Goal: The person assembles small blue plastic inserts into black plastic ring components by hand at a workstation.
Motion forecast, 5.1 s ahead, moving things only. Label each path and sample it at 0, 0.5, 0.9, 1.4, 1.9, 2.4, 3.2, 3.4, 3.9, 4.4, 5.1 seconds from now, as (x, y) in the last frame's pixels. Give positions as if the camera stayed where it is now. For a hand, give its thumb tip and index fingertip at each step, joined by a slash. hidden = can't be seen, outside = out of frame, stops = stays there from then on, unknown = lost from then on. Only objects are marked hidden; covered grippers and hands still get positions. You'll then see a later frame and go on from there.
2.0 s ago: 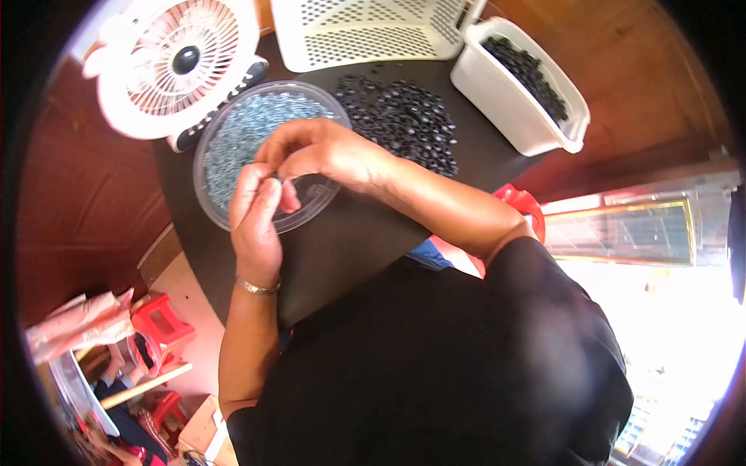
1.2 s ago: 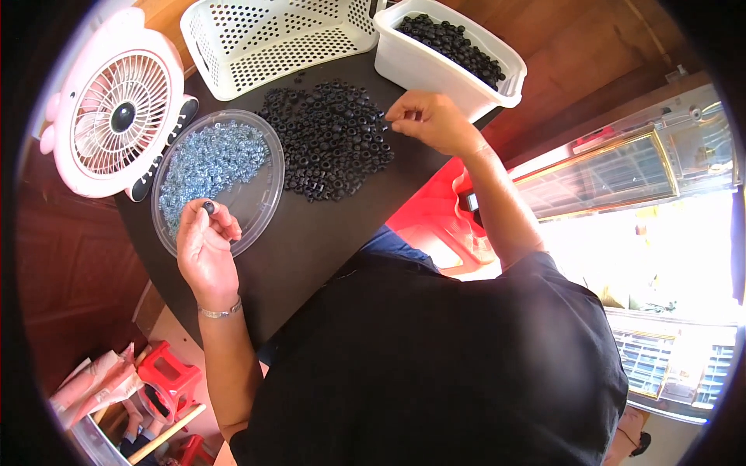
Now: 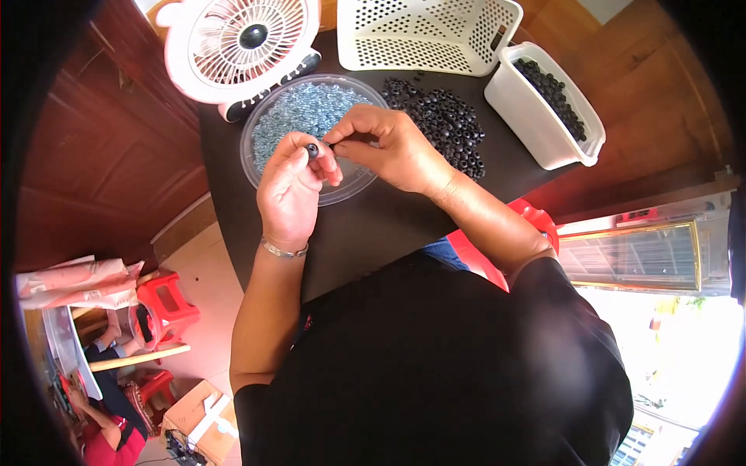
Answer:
small black plastic cap: (331, 146) (327, 126) (318, 143) (317, 141) (321, 146) hidden hidden hidden hidden hidden hidden
left hand: (298, 150)/(317, 150) (298, 148)/(314, 148) (310, 145)/(321, 148) (301, 146)/(317, 149) (308, 149)/(320, 149) (303, 156)/(314, 167) (306, 149)/(317, 153) (309, 149)/(319, 154) unknown
right hand: (342, 149)/(333, 143) (336, 128)/(331, 127) (328, 141)/(328, 139) (327, 144)/(322, 137) (327, 162)/(331, 142) (325, 168)/(327, 158) (525, 98)/(528, 88) (502, 128)/(500, 119) (474, 133)/(472, 126) (473, 133)/(470, 127) (416, 137)/(416, 121)

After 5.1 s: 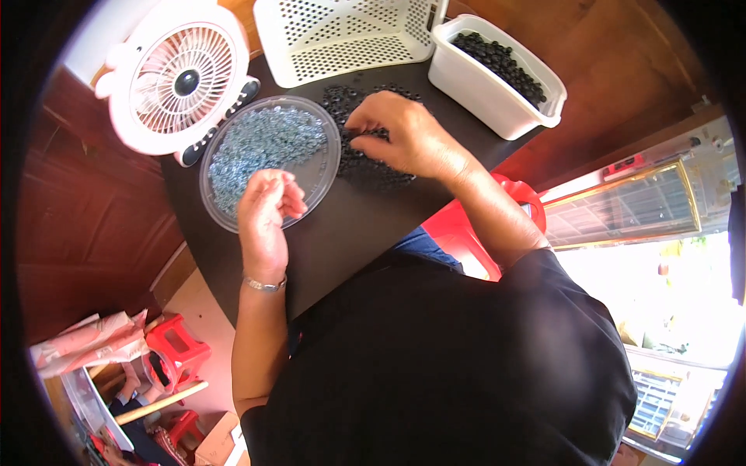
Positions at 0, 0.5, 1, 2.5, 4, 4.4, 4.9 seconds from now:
black plastic ring: (349, 136) (272, 180) (266, 177) (255, 178) (243, 172) (292, 177) (274, 176)
small blue plastic insert: hidden hidden hidden hidden (293, 126) (287, 143) (279, 167)
left hand: (274, 180)/(287, 179) (266, 179)/(278, 176) (253, 175)/(274, 171) (244, 182)/(260, 177) (235, 177)/(247, 172) (293, 183)/(292, 181) (269, 177)/(279, 178)
right hand: (361, 142)/(358, 125) (283, 191)/(270, 174) (276, 188)/(257, 169) (318, 120)/(315, 111) (299, 126)/(302, 124) (288, 164)/(295, 164) (281, 170)/(290, 176)

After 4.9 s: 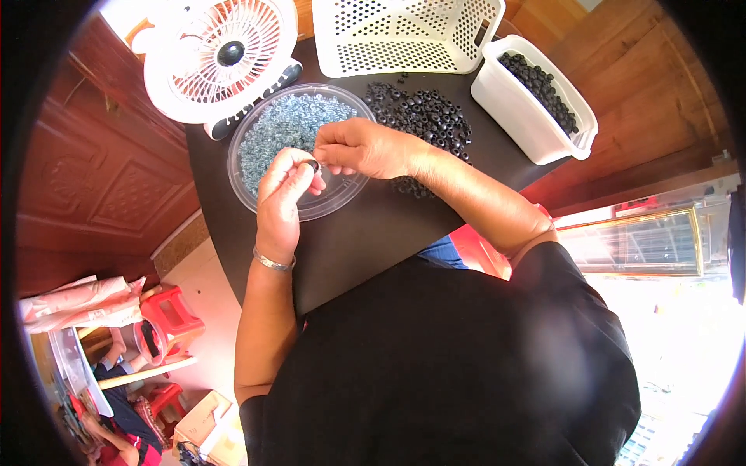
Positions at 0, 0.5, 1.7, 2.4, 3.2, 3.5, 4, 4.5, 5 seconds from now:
black plastic ring: (311, 165) (280, 160) (298, 166) (301, 164) (313, 172) (281, 162) (296, 166) (300, 169) (304, 173)
small blue plastic insert: (316, 156) hidden hidden (309, 162) (323, 171) (328, 174) (327, 151) hidden hidden
left hand: (306, 165)/(315, 168) (267, 160)/(283, 162) (289, 162)/(302, 164) (288, 165)/(305, 156) (311, 171)/(306, 168) (282, 164)/(281, 162) (285, 164)/(299, 163) (284, 167)/(306, 148) (290, 169)/(308, 166)
right hand: (318, 159)/(324, 168) (316, 144)/(315, 138) (324, 180)/(326, 166) (317, 170)/(313, 163) (331, 150)/(307, 165) (332, 154)/(308, 163) (330, 151)/(319, 142) (312, 181)/(295, 163) (344, 167)/(325, 149)

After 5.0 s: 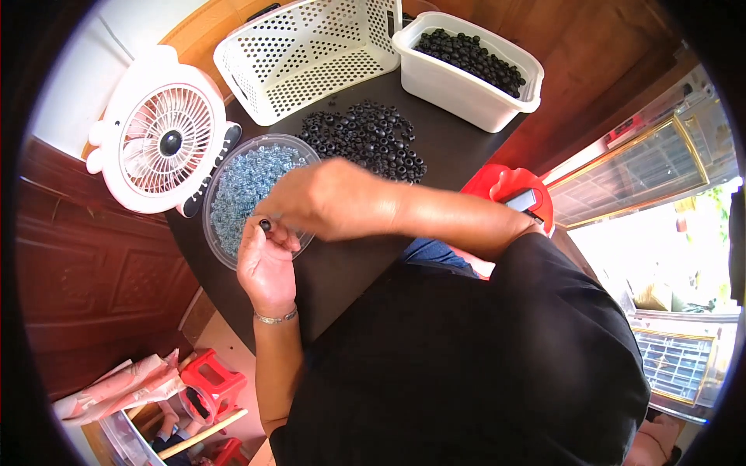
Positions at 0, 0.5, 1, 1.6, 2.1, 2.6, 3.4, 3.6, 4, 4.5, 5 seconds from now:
small black plastic cap: hidden hidden hidden (305, 117) (269, 192) (259, 206) (258, 208) (260, 215) (268, 218) (266, 213) (266, 224)
right hand: (294, 210)/(272, 200) (340, 89)/(330, 90) (345, 94)/(341, 93) (311, 113)/(304, 111) (274, 187)/(259, 188) (268, 204)/(257, 201) (265, 204)/(256, 206) (267, 212)/(258, 214) (272, 216)/(267, 213) (277, 226)/(270, 208) (276, 230)/(268, 217)

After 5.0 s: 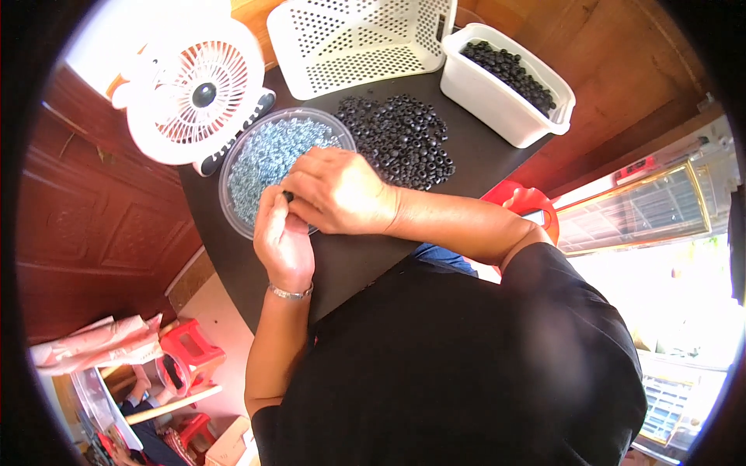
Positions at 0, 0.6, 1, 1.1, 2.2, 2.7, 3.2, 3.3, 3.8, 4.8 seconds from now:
black plastic ring: hidden hidden hidden hidden (361, 103) (299, 179) (294, 183) (296, 183) (288, 187) (233, 195)
left hand: (277, 195)/(290, 193) (287, 193)/(306, 187) (288, 191)/(302, 190) (287, 191)/(301, 191) (285, 189)/(298, 189) (292, 185)/(303, 180) (287, 186)/(301, 186) (289, 186)/(303, 185) (281, 185)/(293, 187) (227, 198)/(236, 192)
right hand: (299, 203)/(293, 188) (399, 86)/(405, 68) (437, 52)/(435, 41) (395, 74)/(393, 68) (365, 109)/(368, 102) (313, 183)/(309, 170) (307, 171)/(294, 163) (304, 175)/(288, 170) (299, 182)/(296, 175) (313, 171)/(309, 168)

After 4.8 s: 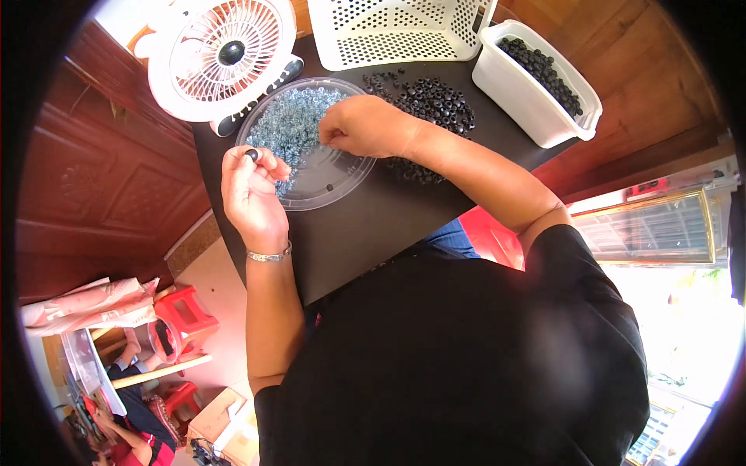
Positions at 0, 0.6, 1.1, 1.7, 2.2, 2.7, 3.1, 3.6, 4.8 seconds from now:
black plastic ring: (252, 155) (272, 146) (307, 148) (301, 157) (298, 152) (298, 151) (300, 154) (295, 156) (317, 159)
small black plastic cap: hidden hidden hidden hidden hidden hidden (338, 101) (310, 133) (319, 145)
left hand: (245, 157)/(255, 152) (264, 151)/(277, 146) (299, 148)/(311, 149) (291, 153)/(305, 149) (289, 153)/(301, 154) (289, 152)/(302, 153) (291, 153)/(304, 153) (282, 156)/(298, 154) (310, 156)/(317, 160)
right hand: (335, 142)/(331, 139) (315, 126)/(321, 127) (307, 129)/(307, 136) (320, 159)/(309, 151) (407, 61)/(403, 57) (399, 70)/(402, 64) (345, 109)/(342, 98) (319, 141)/(299, 132) (326, 148)/(317, 145)

